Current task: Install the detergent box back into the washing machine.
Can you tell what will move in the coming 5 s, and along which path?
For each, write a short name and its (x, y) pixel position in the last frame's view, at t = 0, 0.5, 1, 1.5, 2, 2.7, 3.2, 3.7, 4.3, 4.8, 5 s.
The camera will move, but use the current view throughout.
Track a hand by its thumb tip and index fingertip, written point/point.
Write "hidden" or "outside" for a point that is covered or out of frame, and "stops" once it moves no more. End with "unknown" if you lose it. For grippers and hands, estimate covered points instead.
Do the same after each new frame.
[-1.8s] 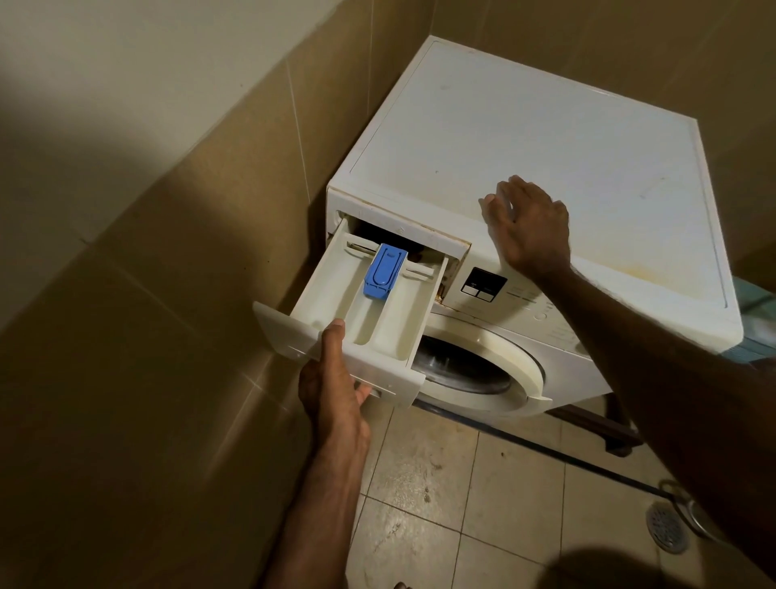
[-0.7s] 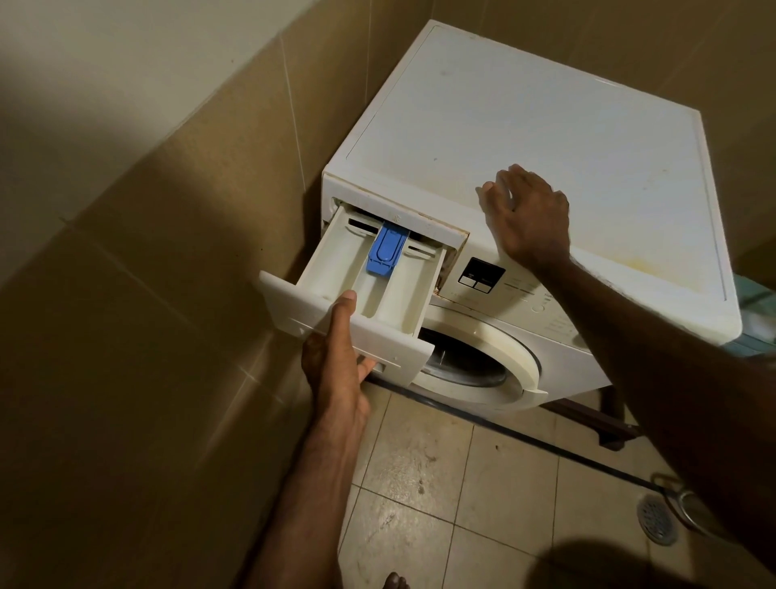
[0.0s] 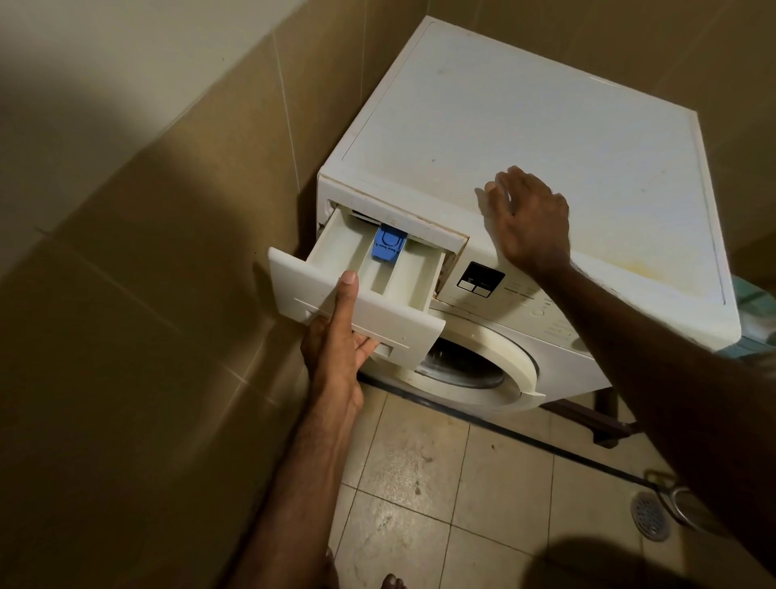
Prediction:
white detergent drawer with blue insert: (361, 296) (388, 245) (385, 241) (387, 239) (359, 293) (374, 266) (386, 240) (387, 241) (372, 267) (361, 292) (371, 274)
left hand: (354, 287)/(341, 293) (390, 210)/(381, 226) (332, 252)/(362, 274) (384, 213)/(387, 219) (335, 300)/(336, 298) (366, 248)/(364, 251) (382, 216)/(386, 224) (342, 244)/(369, 263) (367, 261)/(361, 260) (344, 304)/(336, 298) (360, 276)/(356, 270)
right hand: (497, 194)/(504, 197) (507, 190)/(507, 204) (506, 191)/(504, 204) (502, 193)/(505, 204) (506, 189)/(503, 200) (507, 188)/(506, 198) stops

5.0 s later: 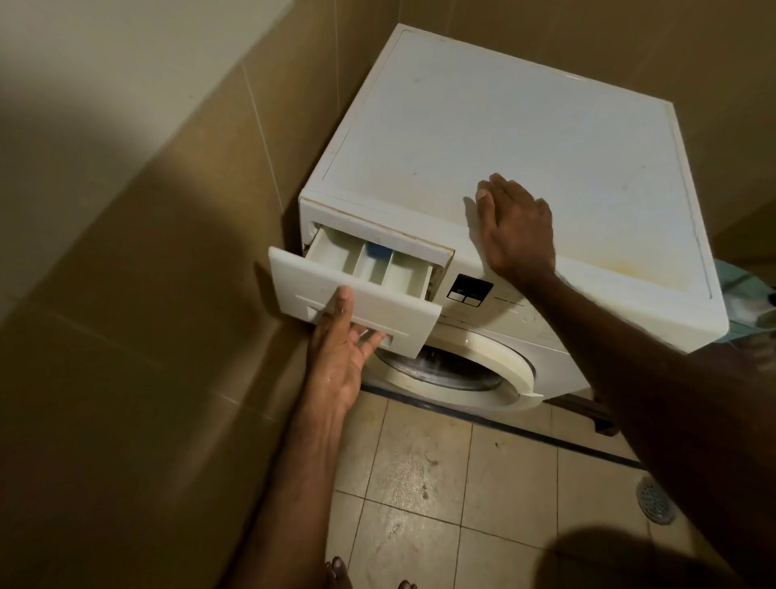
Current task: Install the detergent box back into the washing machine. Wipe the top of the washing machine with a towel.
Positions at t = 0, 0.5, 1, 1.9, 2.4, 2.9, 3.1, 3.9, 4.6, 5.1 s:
white detergent drawer with blue insert: (359, 295) (372, 258) (379, 253) stops
black and white checkered towel: hidden hidden hidden (698, 289) (698, 289) (698, 289) (705, 303) (727, 291) outside outside
left hand: (348, 299)/(344, 291) (374, 239)/(373, 242) (348, 242)/(356, 259) (725, 220)/(715, 202) outside (734, 275)/(728, 266) (717, 291)/(711, 281) (728, 279)/(723, 268) outside outside
right hand: (492, 195)/(487, 200) (491, 197)/(488, 204) (488, 194)/(488, 197) (775, 233)/(754, 229) outside (773, 305)/(755, 309) (763, 323)/(751, 323) outside outside outside

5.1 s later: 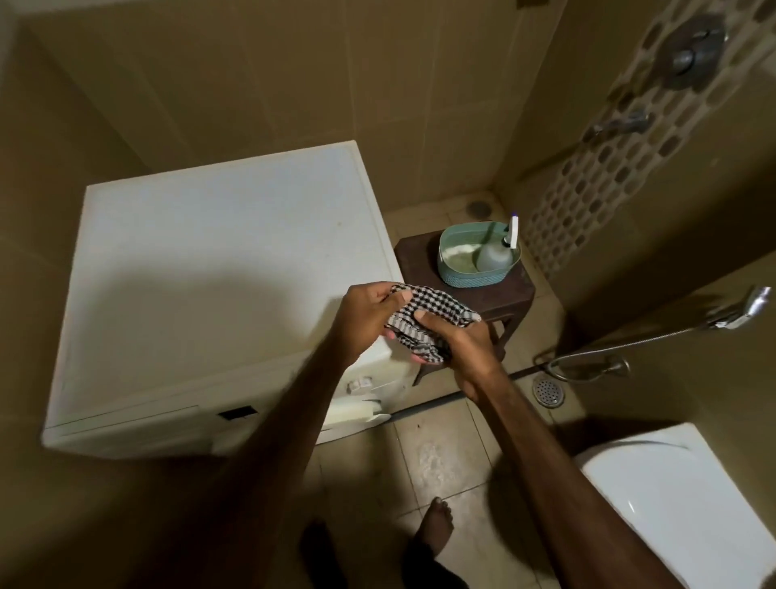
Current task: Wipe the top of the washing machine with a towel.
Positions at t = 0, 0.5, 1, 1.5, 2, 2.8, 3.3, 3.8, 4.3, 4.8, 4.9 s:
black and white checkered towel: (429, 321) (433, 317) (389, 331) (380, 346) (392, 334) (362, 336) (373, 325) (365, 324) (335, 334) (291, 338) (245, 368)
left hand: (403, 296)/(408, 297) (229, 315)/(238, 301) (217, 319)/(226, 296) (218, 316)/(226, 290) stops
right hand: (422, 321)/(426, 309) (436, 325)/(448, 300) (379, 332)/(409, 301) (376, 353)/(388, 317) (392, 333)/(406, 305) (361, 339)/(376, 310) (373, 330)/(392, 307) (354, 335)/(370, 310) (326, 340)/(346, 314) (268, 356)/(283, 324) (228, 385)/(235, 348)

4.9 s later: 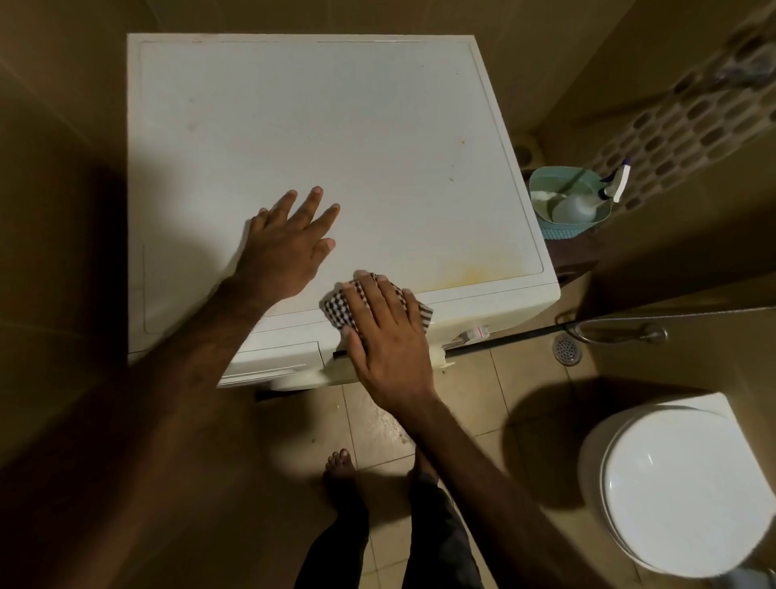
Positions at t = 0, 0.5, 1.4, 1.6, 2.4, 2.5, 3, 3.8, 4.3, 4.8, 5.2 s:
black and white checkered towel: (370, 306) (334, 320) (322, 319) (389, 296) (259, 309) (247, 289) (193, 364) (321, 359) (189, 376) (177, 276) (297, 261)
left hand: (327, 242)/(330, 206) (261, 275)/(250, 212) (249, 284)/(242, 221) (248, 284)/(242, 221) (104, 277)/(125, 267) (112, 279)/(127, 266) (117, 333)/(143, 342) (114, 311)/(141, 331) (108, 326)/(144, 330) (119, 290)/(121, 263) (155, 297)/(150, 263)
right hand: (351, 324)/(355, 281) (326, 337)/(329, 292) (303, 340)/(305, 293) (376, 306)/(391, 271) (242, 330)/(244, 285) (209, 309)/(219, 267) (218, 392)/(165, 397) (316, 368)/(284, 374) (209, 407)/(171, 402) (112, 310)/(123, 252) (281, 266)/(293, 233)

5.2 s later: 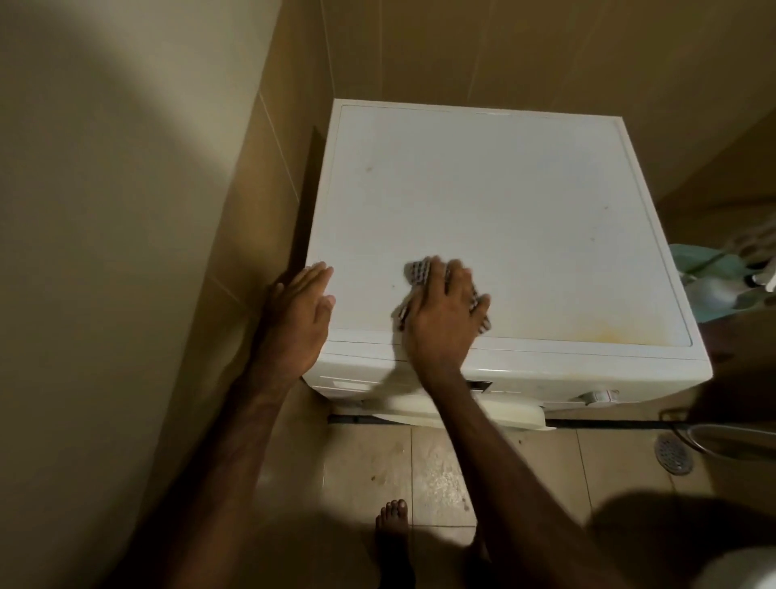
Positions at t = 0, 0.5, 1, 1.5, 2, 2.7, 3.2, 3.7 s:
black and white checkered towel: (439, 289) (517, 279) (615, 315) (654, 302) (689, 290) (735, 279) (691, 276) (686, 283)
left hand: (325, 296)/(325, 269) (407, 281)/(420, 256) (494, 280)/(510, 261) (616, 270)/(605, 254) (709, 272)/(686, 268) (757, 251)/(717, 256) (688, 264)/(672, 257) (680, 262)/(667, 262)
right hand: (426, 291)/(439, 264) (496, 284)/(507, 259) (608, 318)/(612, 290) (647, 293)/(658, 265) (695, 281)/(676, 282) (766, 286)/(742, 288) (712, 285)/(708, 288) (701, 287)/(697, 287)

